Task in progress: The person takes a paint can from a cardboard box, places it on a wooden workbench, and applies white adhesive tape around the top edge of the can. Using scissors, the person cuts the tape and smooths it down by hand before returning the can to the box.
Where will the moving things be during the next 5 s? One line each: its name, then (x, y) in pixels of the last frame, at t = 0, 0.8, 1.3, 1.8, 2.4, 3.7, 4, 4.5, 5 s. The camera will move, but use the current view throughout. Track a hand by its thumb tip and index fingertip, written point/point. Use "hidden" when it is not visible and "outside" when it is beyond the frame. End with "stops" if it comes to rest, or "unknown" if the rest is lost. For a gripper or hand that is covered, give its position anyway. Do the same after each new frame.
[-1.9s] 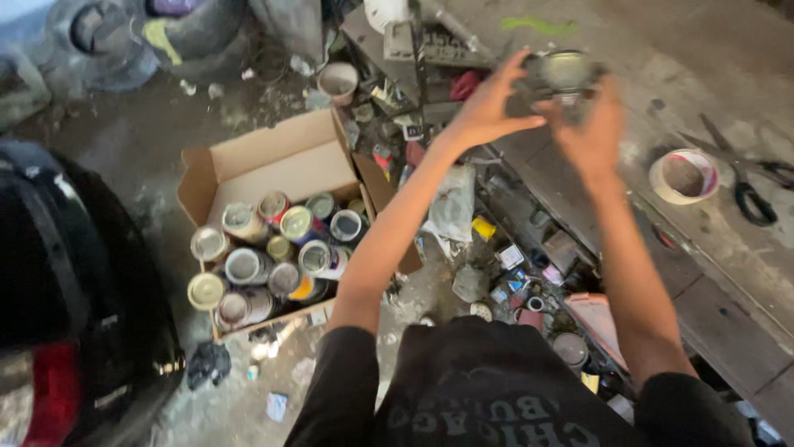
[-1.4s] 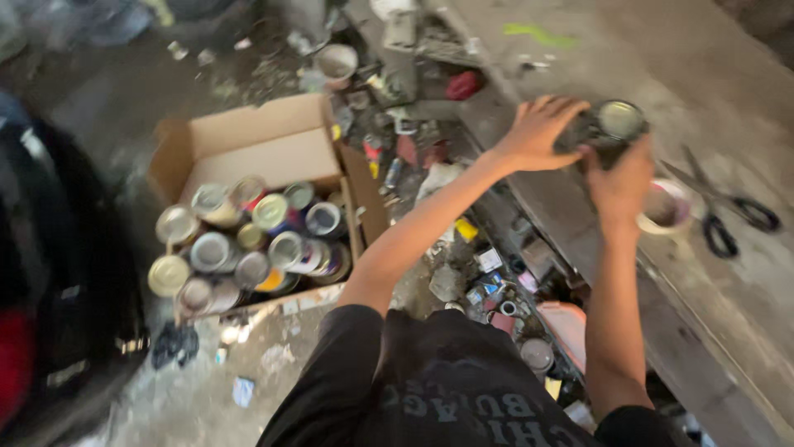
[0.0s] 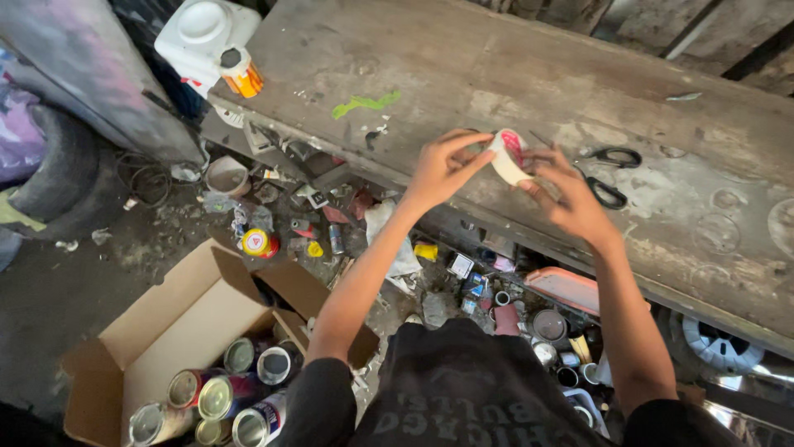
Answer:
roll of white adhesive tape: (510, 156) (504, 120) (499, 119) (501, 121) (502, 128) (505, 163) (518, 163) (505, 158) (510, 151)
left hand: (489, 155)/(489, 138) (446, 106)/(452, 100) (436, 122)/(436, 115) (439, 138)/(443, 128) (462, 175)/(446, 133) (475, 178)/(463, 129) (469, 185)/(463, 140) (470, 164)/(446, 120) (464, 162)/(450, 125)
right hand: (522, 191)/(519, 180) (498, 139)/(507, 126) (497, 143)/(503, 128) (497, 143)/(505, 130) (494, 145)/(501, 131) (501, 166)/(510, 160) (500, 156)/(512, 154) (501, 159)/(507, 160) (495, 146)/(504, 142)

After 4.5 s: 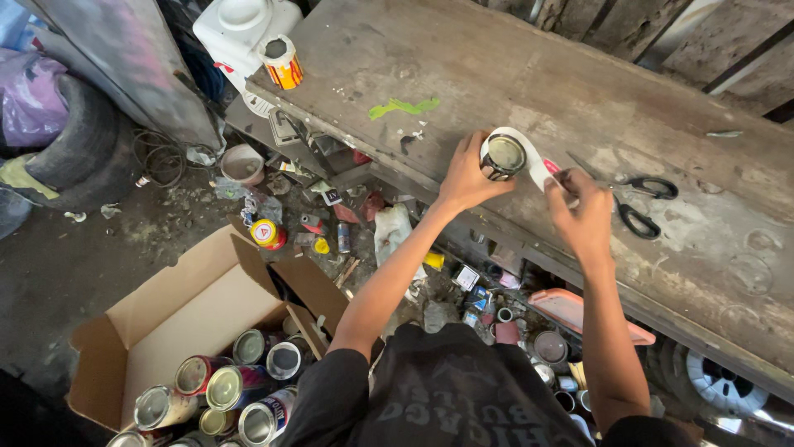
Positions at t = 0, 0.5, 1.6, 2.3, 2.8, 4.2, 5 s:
small black paint can: (502, 156) (496, 153) (497, 149) (488, 149) (498, 148) (513, 146) (500, 145)
roll of white adhesive tape: (553, 179) (558, 172) (528, 180) (516, 181) (525, 186) (498, 181) (496, 194)
left hand: (513, 181)/(493, 134) (507, 178)/(496, 139) (506, 172)/(477, 128) (505, 172)/(467, 140) (512, 168)/(479, 139) (503, 168)/(481, 125) (481, 217)/(479, 203)
right hand: (549, 180)/(554, 181) (544, 165)/(553, 163) (508, 172)/(521, 182) (503, 184)/(511, 177) (523, 203)/(523, 198) (484, 199)/(490, 187) (638, 220)/(656, 197)

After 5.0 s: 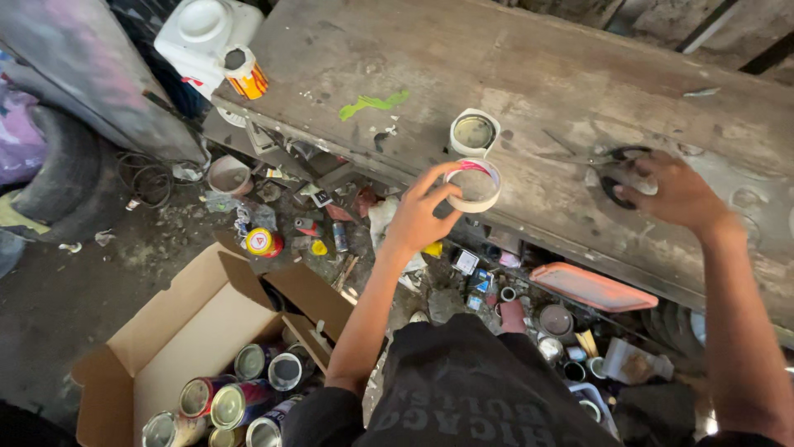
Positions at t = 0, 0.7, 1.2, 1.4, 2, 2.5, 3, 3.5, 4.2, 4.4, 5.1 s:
black-handled scissors: (600, 165) (608, 159) (626, 157) (619, 133) (541, 114) (529, 106) (521, 107) (518, 107) (507, 117) stops
left hand: (460, 209)/(455, 197) (455, 203)/(451, 189) (448, 199)/(446, 184) stops
right hand: (620, 191)/(635, 166) (626, 184)/(647, 147) (645, 173)/(651, 157) (639, 167)/(640, 126) (588, 117)/(581, 87) (582, 106)/(569, 78) (571, 101)/(561, 77) (550, 94)/(546, 84) (524, 100)/(533, 96) (520, 101)/(533, 100) (534, 117)/(534, 101)

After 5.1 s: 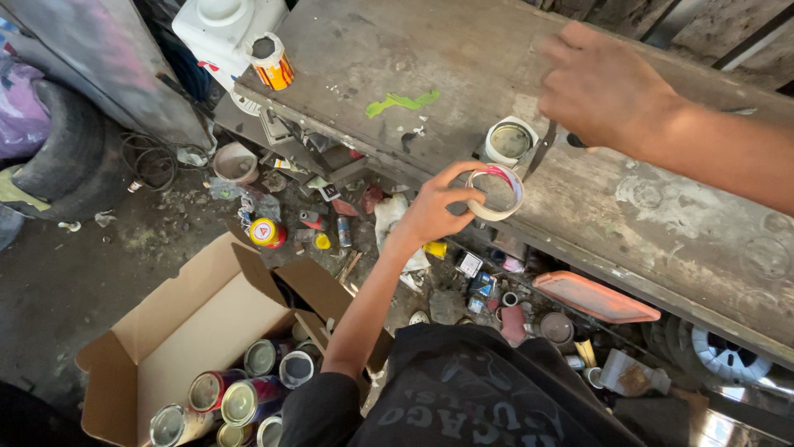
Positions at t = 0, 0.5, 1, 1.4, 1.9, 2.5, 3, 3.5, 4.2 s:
roll of white adhesive tape: (494, 191) (492, 191) (491, 192) (489, 192) (469, 188) (555, 288) (620, 220) (613, 226) (613, 226)
black-handled scissors: (551, 133) (554, 132) (552, 133) (554, 131) (561, 143) (566, 156) (658, 140) (633, 157) (643, 164)
left hand: (475, 210)/(481, 200) (471, 212)/(475, 204) (472, 212)/(475, 203) (470, 212)/(474, 204) (453, 209)/(453, 198) (524, 296)/(538, 285) (604, 238)/(614, 225) (521, 182)/(480, 133) (526, 171)/(488, 122)
right hand: (586, 132)/(589, 116) (594, 154)/(600, 116) (589, 144)/(595, 118) (583, 134)/(591, 117) (607, 151)/(602, 113) (598, 197)/(582, 116) (668, 159)/(688, 122) (668, 159)/(680, 162) (541, 169)/(540, 152)

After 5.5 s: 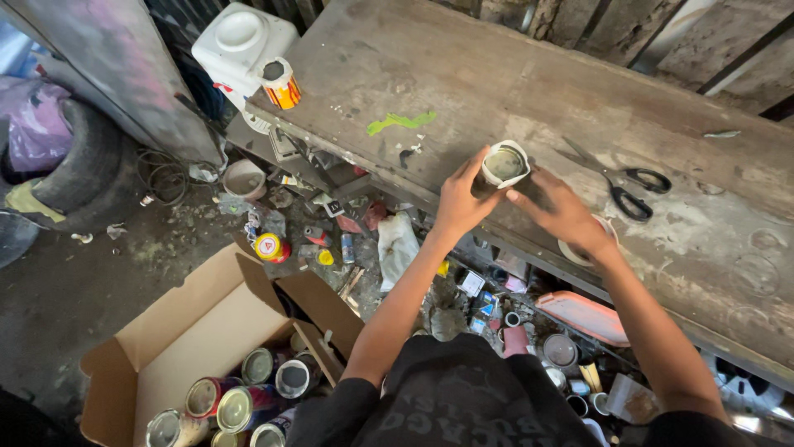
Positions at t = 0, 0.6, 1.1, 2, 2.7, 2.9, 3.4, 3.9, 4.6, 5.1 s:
left hand: (505, 189)/(486, 146) (493, 196)/(502, 157) (503, 194)/(499, 148) (492, 192)/(493, 158) (498, 168)/(492, 152) (504, 162)/(497, 151) (505, 186)/(500, 174) (511, 180)/(505, 174) (498, 184)/(497, 173) (495, 183)/(493, 169)
right hand: (511, 201)/(521, 172) (494, 191)/(522, 157) (495, 188)/(525, 155) (490, 187)/(518, 142) (519, 183)/(534, 175) (521, 182)/(529, 175) (519, 181)/(529, 177) (519, 182)/(523, 171) (509, 194)/(511, 179) (530, 160)/(529, 167)

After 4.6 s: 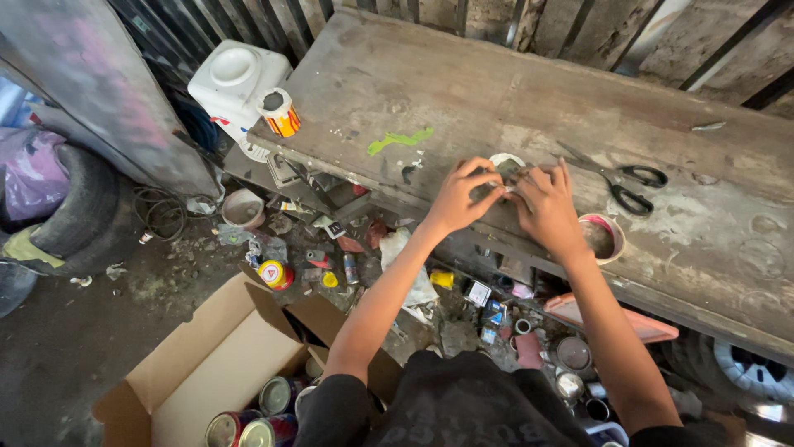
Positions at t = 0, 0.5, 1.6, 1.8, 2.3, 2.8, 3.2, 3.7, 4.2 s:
small black paint can: (504, 173) (505, 175) (509, 169) (509, 168) (466, 167) (315, 123) (329, 123) (326, 141) hidden
left hand: (500, 192)/(498, 181) (497, 191)/(493, 178) (502, 153)/(504, 149) (501, 152)/(500, 146) (458, 178)/(444, 150) (314, 145)/(294, 134) (339, 152)/(334, 143) (401, 278)/(379, 264) outside
right hand: (511, 201)/(512, 186) (527, 167)/(527, 173) (513, 152)/(526, 156) (504, 170)/(516, 160) (451, 188)/(469, 152) (303, 143)/(321, 117) (326, 136)/(332, 114) (333, 174)/(317, 145) (264, 284)/(247, 254)

